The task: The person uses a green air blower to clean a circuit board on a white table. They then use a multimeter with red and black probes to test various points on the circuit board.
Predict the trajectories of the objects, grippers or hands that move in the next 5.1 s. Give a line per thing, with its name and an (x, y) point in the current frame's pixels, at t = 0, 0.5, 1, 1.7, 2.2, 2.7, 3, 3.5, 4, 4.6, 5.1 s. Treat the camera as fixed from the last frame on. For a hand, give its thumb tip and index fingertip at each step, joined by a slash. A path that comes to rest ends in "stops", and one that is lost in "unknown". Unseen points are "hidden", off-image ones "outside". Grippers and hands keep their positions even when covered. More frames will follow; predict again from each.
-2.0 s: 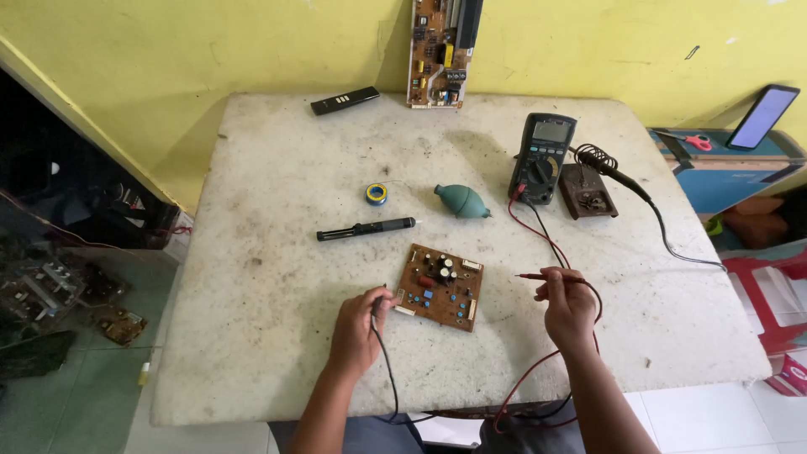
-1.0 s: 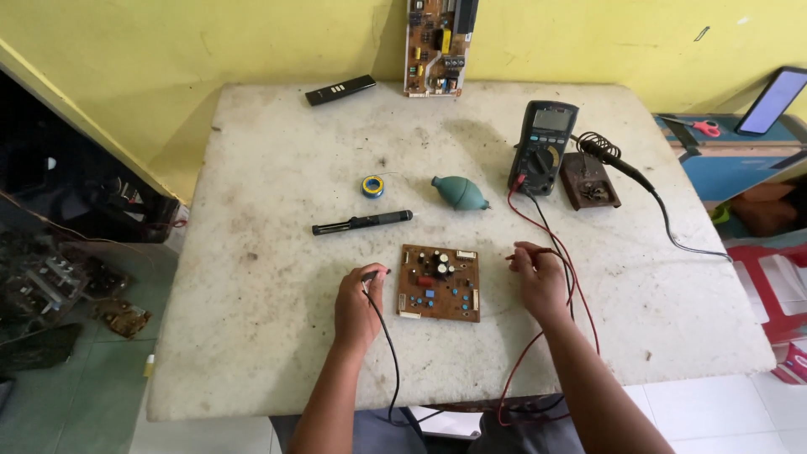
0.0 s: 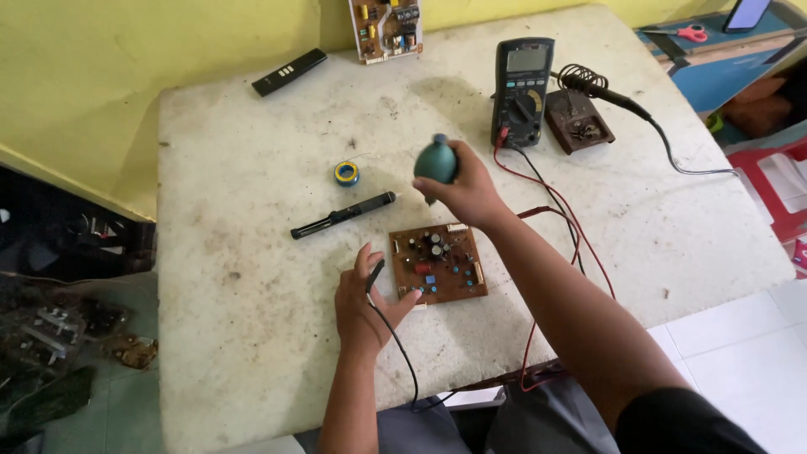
green rubber air blower: (435, 165) (466, 226) (461, 235) (521, 237) (502, 265) (485, 282) (451, 313) (436, 289) (423, 240) (411, 213) (442, 204)
left hand: (418, 296)/(370, 247) (402, 279)/(386, 257) (380, 269)/(363, 266) (379, 268)/(368, 265) (377, 269)/(367, 268) (377, 269)/(367, 267) (375, 269)/(365, 269) (376, 272)/(366, 271) (369, 272)/(366, 271) stops
right hand: (406, 191)/(433, 151) (441, 237)/(459, 222) (433, 250)/(456, 237) (511, 234)/(525, 219) (469, 280)/(488, 254) (459, 295)/(477, 280) (431, 329)/(453, 314) (407, 306)/(431, 285) (400, 256)/(423, 240) (394, 234)/(417, 219) (430, 219)/(448, 210)

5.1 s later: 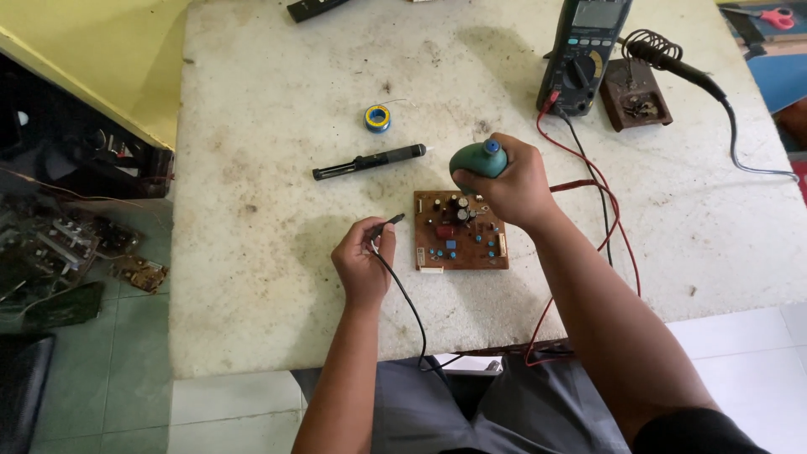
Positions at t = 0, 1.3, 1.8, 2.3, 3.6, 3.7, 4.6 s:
green rubber air blower: (478, 160) (486, 160) (436, 186) (451, 175) (481, 170) (484, 169) (497, 167)
small brown circuit board: (459, 230) (459, 230) (459, 230) (459, 230) (452, 241) (454, 242) (458, 247)
left hand: (390, 225)/(387, 223) (391, 225)/(388, 223) (389, 225)/(387, 224) (390, 224)/(387, 223) (411, 232)/(390, 212) (413, 237)/(393, 215) (402, 241)/(395, 223)
right hand: (463, 175)/(484, 168) (459, 163)/(479, 152) (427, 206)/(445, 184) (441, 197)/(460, 180) (458, 176)/(472, 165) (452, 172)/(471, 160) (473, 178)/(490, 164)

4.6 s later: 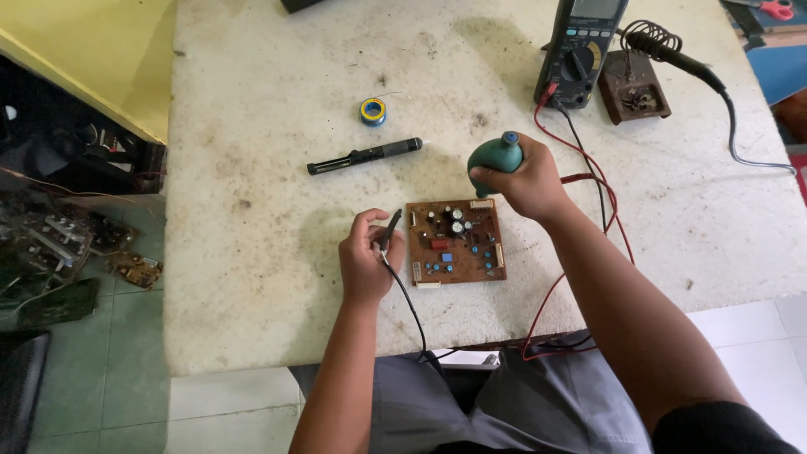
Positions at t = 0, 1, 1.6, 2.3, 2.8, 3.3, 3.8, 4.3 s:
green rubber air blower: (494, 161) (536, 191) (537, 192) (508, 199) (497, 209) (497, 212) (508, 215) (492, 187)
left hand: (398, 236)/(391, 219) (416, 236)/(390, 205) (417, 243)/(390, 201) (401, 241)/(394, 209) stops
right hand: (470, 172)/(487, 158) (533, 170)/(533, 176) (529, 174)/(535, 180) (474, 212)/(501, 193) (474, 221)/(495, 209) (476, 221)/(496, 213) (486, 219)/(506, 214) (465, 201)/(490, 188)

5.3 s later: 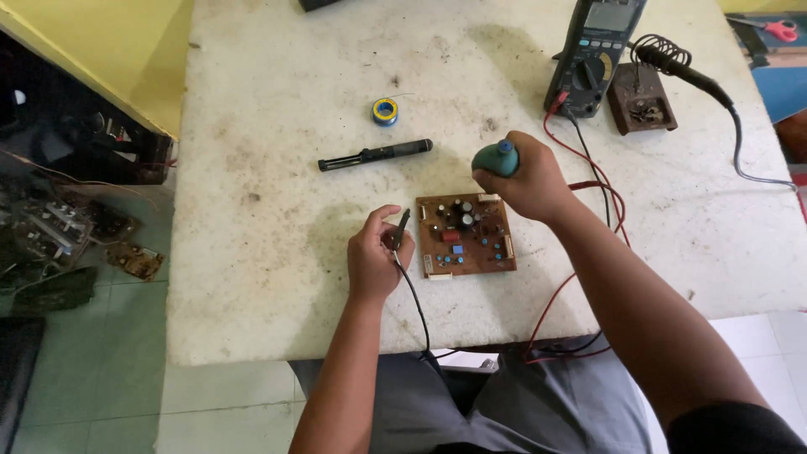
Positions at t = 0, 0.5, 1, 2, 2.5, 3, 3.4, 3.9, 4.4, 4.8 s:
green rubber air blower: (496, 160) (534, 207) (506, 246) (509, 160) (511, 108) (511, 139) (493, 129) (508, 132) stops
red multimeter probe: (579, 185) (579, 185) (579, 185) (579, 185) (579, 185) (579, 185) (579, 185) (579, 185) (686, 247) (634, 283)
black multimeter probe: (401, 228) (401, 226) (401, 227) (320, 248) (399, 222) (399, 223) (395, 221) (394, 218) (388, 216) (393, 222)
left hand: (405, 236)/(401, 212) (404, 235)/(400, 211) (402, 234)/(401, 212) (327, 249)/(318, 227) (404, 229)/(400, 208) (401, 228)/(398, 207) (403, 219)/(401, 209) (407, 218)/(399, 208) (402, 216)/(400, 208) (404, 223)/(404, 216)
right hand: (481, 177)/(506, 164) (516, 218)/(543, 213) (484, 257)/(505, 247) (324, 50)/outside (474, 136)/(513, 102) (489, 155)/(518, 132) (484, 158)/(505, 97) (555, 206)/(572, 195) (592, 210)/(571, 212) (524, 259)/(535, 256)

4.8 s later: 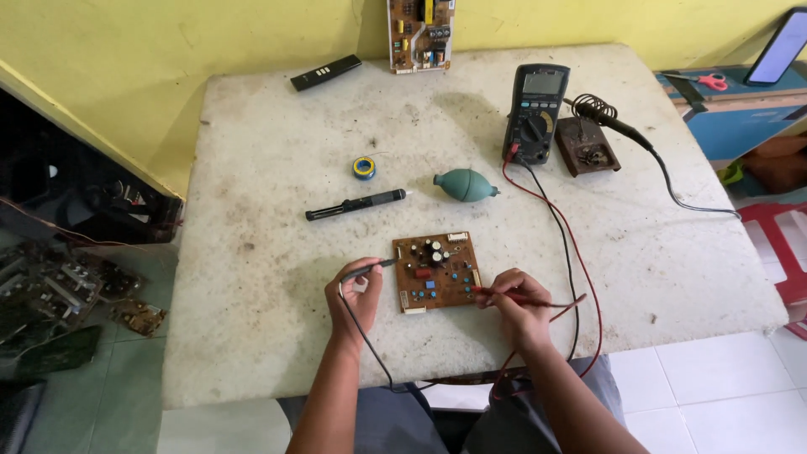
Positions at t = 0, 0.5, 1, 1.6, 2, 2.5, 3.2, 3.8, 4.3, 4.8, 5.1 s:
red multimeter probe: (511, 296) (500, 290) (490, 288) stops
black multimeter probe: (368, 269) (413, 299) stops
left hand: (378, 269)/(377, 262) (428, 293)/(429, 286) stops

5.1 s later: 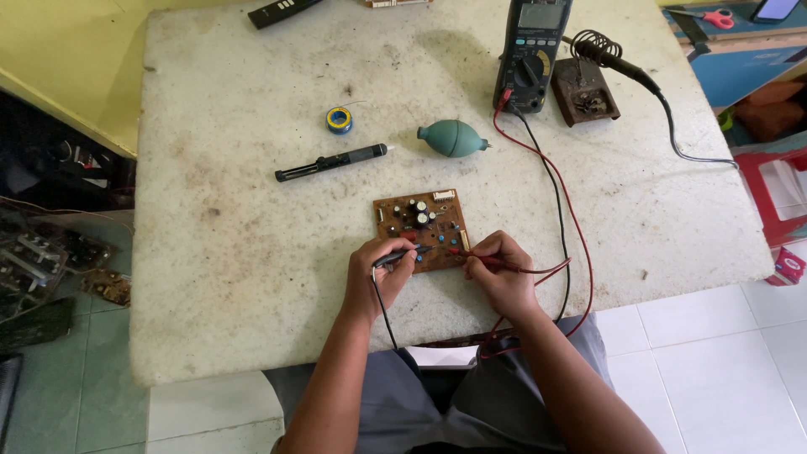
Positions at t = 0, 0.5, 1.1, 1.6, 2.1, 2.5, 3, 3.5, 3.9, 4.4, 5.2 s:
red multimeter probe: (482, 260) (557, 156) (524, 78) (529, 217) (461, 271) (459, 270) (458, 269) (460, 269) (499, 232) (500, 244) (485, 266)
right hand: (468, 261)/(476, 257) (550, 160)/(543, 122) (516, 100)/(515, 41) (539, 217)/(528, 213) (462, 282)/(466, 287) (459, 278)/(463, 286) (461, 276)/(459, 283) (462, 276)/(459, 282) (501, 239)/(503, 241) (499, 246)/(505, 248) (478, 266)/(481, 268)

